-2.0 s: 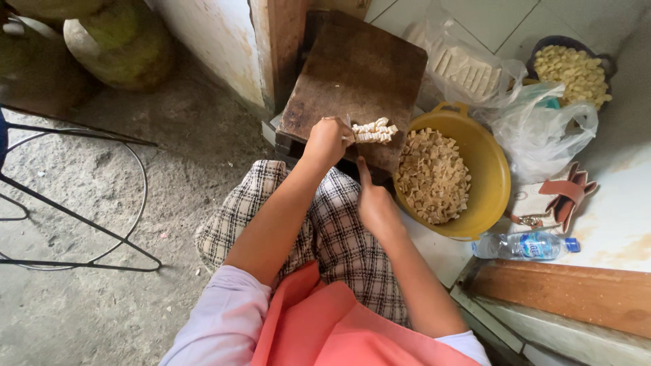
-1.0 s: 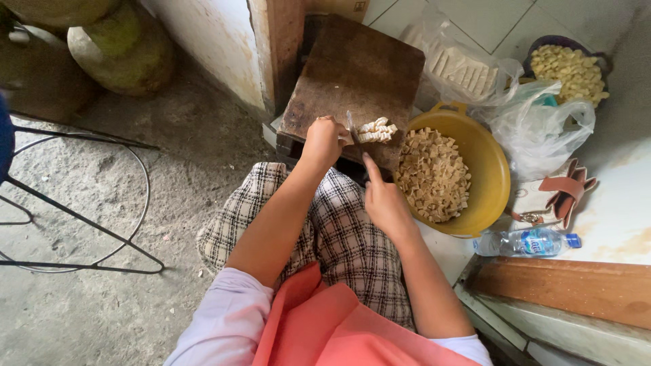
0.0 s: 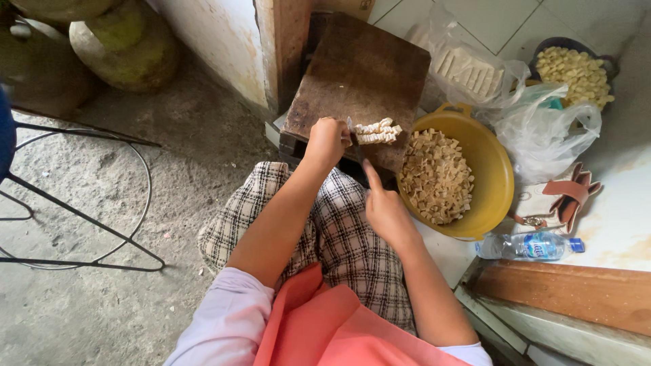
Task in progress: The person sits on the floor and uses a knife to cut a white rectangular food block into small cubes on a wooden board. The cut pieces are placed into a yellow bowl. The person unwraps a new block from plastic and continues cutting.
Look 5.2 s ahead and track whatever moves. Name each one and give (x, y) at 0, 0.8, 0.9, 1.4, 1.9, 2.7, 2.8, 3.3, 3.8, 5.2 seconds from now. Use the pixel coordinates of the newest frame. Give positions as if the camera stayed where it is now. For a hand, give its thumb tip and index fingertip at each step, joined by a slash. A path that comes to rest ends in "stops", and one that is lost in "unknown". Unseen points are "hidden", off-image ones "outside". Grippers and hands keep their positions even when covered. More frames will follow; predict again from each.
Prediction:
kitchen knife: (357, 148) (358, 147) (356, 148) (353, 150) (359, 147) (351, 148) (350, 147) (370, 140) (446, 158) (484, 50)
bunch of sliced tempeh pieces: (371, 133) (370, 133) (370, 133) (372, 134) (372, 134) (372, 132) (372, 133) (370, 133) (388, 144) hidden
left hand: (347, 143)/(346, 134) (343, 142)/(343, 130) (342, 141)/(343, 132) (342, 142)/(342, 138) (342, 141)/(343, 132) (339, 138)/(341, 136) (341, 138)/(342, 135) (356, 153)/(350, 121) (383, 173)/(398, 120) (464, 112)/(460, 114)
right hand: (369, 194)/(370, 159) (367, 189)/(369, 156) (367, 190)/(368, 156) (364, 195)/(364, 158) (367, 191)/(371, 158) (365, 192)/(363, 156) (361, 188)/(360, 152) (381, 177)/(379, 149) (442, 197)/(452, 168) (473, 76)/(478, 76)

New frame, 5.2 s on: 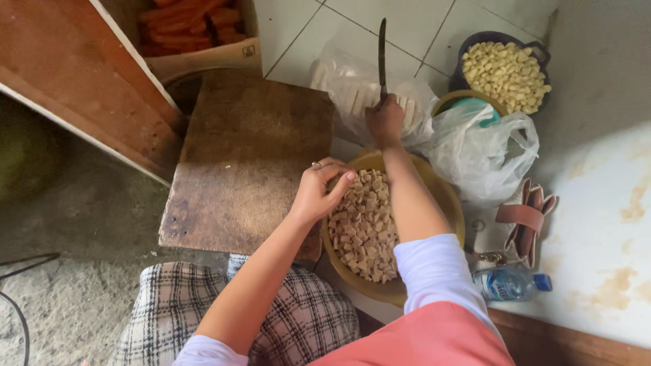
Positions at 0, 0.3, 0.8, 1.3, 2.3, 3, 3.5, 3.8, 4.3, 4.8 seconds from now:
kitchen knife: (382, 73) (379, 77) (369, 77) (373, 71) (339, 58) (350, 165) (277, 240) (250, 263) (243, 259) (228, 247)
white tempeh block: hidden hidden hidden hidden (281, 134) (249, 149) (263, 197) (262, 197) (262, 199) (260, 193)
wrapped beige tempeh block: hidden hidden hidden hidden (279, 107) (255, 124) stops
clear plastic wrapper: hidden hidden hidden hidden (281, 134) (249, 149) (263, 197) (262, 197) (262, 199) (260, 193)
left hand: (351, 175)/(350, 174) (353, 174)/(351, 174) (353, 172)/(349, 173) (350, 170)/(348, 174) (244, 136)/(236, 124) (220, 149)/(210, 141) (235, 206)/(222, 187) (232, 213)/(227, 202) (233, 220)/(235, 203) (233, 218)/(237, 202)
right hand: (379, 102)/(384, 101) (373, 113)/(383, 103) (349, 113)/(377, 101) (350, 103)/(379, 96) (296, 117)/(324, 96) (313, 191)/(322, 200) (299, 284)/(305, 274) (285, 290)/(278, 266) (282, 279)/(274, 260) (254, 267)/(258, 261)

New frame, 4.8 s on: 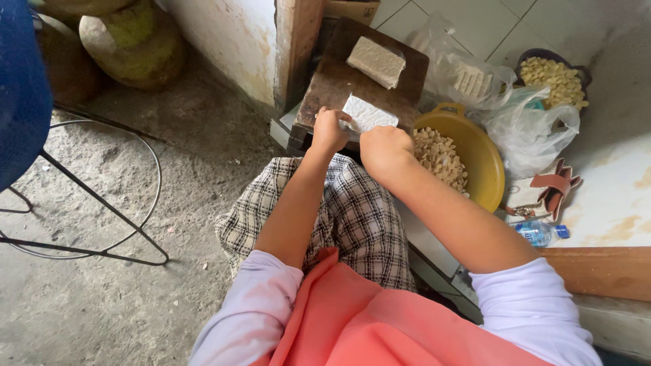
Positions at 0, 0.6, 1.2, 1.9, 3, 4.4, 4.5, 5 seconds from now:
kitchen knife: (359, 133) (371, 143) (380, 147) (419, 141) (469, 110) (446, 125) (446, 129) (454, 126)
white tempeh block: (369, 116) (371, 120) (372, 121) (376, 127) (410, 151) (391, 169) (390, 164) (408, 159)
clear plastic wrapper: (369, 116) (371, 120) (372, 121) (376, 127) (406, 158) (393, 172) (393, 168) (411, 160)
left hand: (341, 133)/(349, 119) (341, 133)/(352, 118) (344, 132)/(353, 129) (364, 143)/(366, 142) (400, 166)/(417, 118) (400, 139)/(392, 144) (396, 132)/(388, 137) (410, 152)/(400, 145)
right hand: (376, 151)/(376, 151) (393, 158)/(392, 157) (412, 171)/(413, 171) (403, 175)/(412, 183) (418, 158)/(428, 154) (424, 161)/(427, 160) (420, 165)/(425, 163) (425, 161)/(430, 160)

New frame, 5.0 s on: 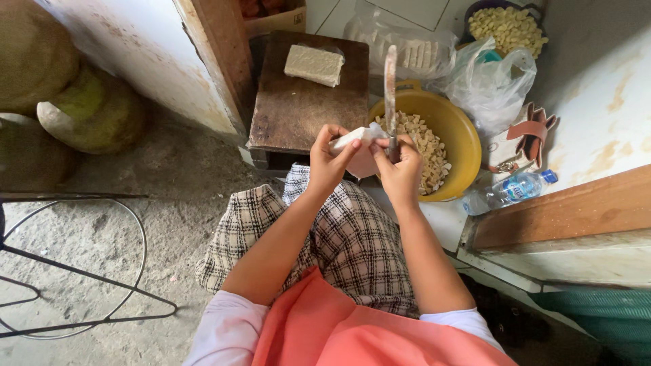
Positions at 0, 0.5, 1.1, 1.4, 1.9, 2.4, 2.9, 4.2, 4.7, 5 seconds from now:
kitchen knife: (391, 104) (361, 141) (417, 124) (462, 114) (396, 135) (365, 146) (386, 136) (395, 124) (392, 127) (391, 131)
white tempeh block: (357, 148) (366, 176) (373, 186) (377, 192) (361, 209) (360, 208) (366, 201) (368, 199) (364, 213) (363, 216)
clear plastic wrapper: (360, 148) (366, 176) (378, 179) (380, 187) (361, 207) (360, 208) (366, 201) (365, 204) (359, 216) (359, 217)
left hand: (357, 141)/(347, 137) (371, 179)/(371, 166) (359, 187)/(357, 182) (351, 184)/(354, 188) (366, 200)/(360, 167) (361, 193)/(362, 172) (362, 189)/(357, 180) (351, 181)/(346, 182) (369, 196)/(369, 180) (362, 205)/(368, 186)
right hand: (374, 146)/(379, 144) (377, 175)/(379, 174) (413, 165)/(416, 168) (427, 166)/(427, 172) (368, 202)/(381, 191) (371, 188)/(375, 185) (379, 181)/(385, 180) (378, 167)/(380, 167) (380, 173)/(384, 174) (382, 175)/(383, 177)

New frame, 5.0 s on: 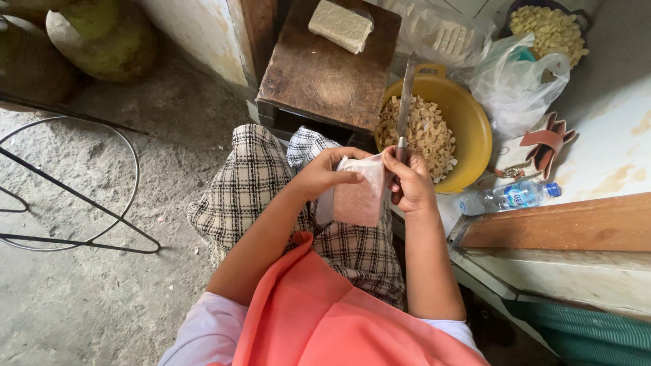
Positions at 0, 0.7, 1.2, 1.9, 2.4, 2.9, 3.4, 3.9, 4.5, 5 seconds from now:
kitchen knife: (405, 108) (405, 99) (425, 107) (401, 114) (431, 117) (540, 121) (458, 87) (425, 99) (629, 51) (529, 61)
white tempeh block: (359, 191) (358, 193) (355, 182) (361, 172) (383, 160) (431, 142) (385, 131) (369, 111) (331, 86) (339, 83)
clear plastic wrapper: (355, 191) (355, 191) (353, 180) (356, 170) (378, 156) (379, 134) (370, 183) (377, 164) (541, 67) (528, 74)
left hand: (361, 179)/(371, 161) (348, 175)/(376, 167) (326, 136)/(363, 149) (354, 140)/(365, 149) (360, 138)/(362, 141) (353, 133)/(357, 136) (381, 140)/(388, 132) (362, 118)/(367, 112) (332, 95)/(326, 81) (341, 91)/(333, 79)
right hand: (386, 153)/(387, 155) (379, 148)/(381, 149) (387, 148)/(394, 147) (368, 171)/(382, 152) (390, 166)/(404, 159) (465, 147)/(477, 146) (426, 135)/(429, 130) (405, 142)/(409, 145) (566, 76)/(573, 84) (515, 80)/(516, 93)

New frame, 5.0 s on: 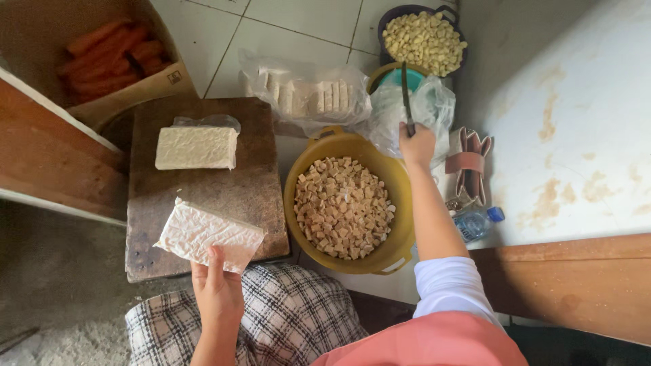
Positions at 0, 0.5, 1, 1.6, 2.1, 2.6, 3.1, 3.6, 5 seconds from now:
kitchen knife: (407, 102) (415, 110) (447, 110) (321, 202) (266, 218) (261, 218) (241, 233) stops
white tempeh block: (210, 236) (213, 236) (212, 239) (228, 224) (229, 222) (229, 223) (237, 225) (238, 224) (243, 219)
left hand: (213, 249)/(202, 230) (216, 251)/(206, 231) (215, 254)/(210, 236) (228, 225)/(207, 203) (242, 255)/(202, 212) (253, 259)/(222, 216) (253, 258)/(216, 210) stops
right hand: (403, 123)/(410, 133) (410, 136)/(417, 137) (437, 141)/(436, 134) (327, 238)/(326, 231) (285, 254)/(281, 252) (275, 252)/(276, 243) (259, 260)/(251, 235) stops

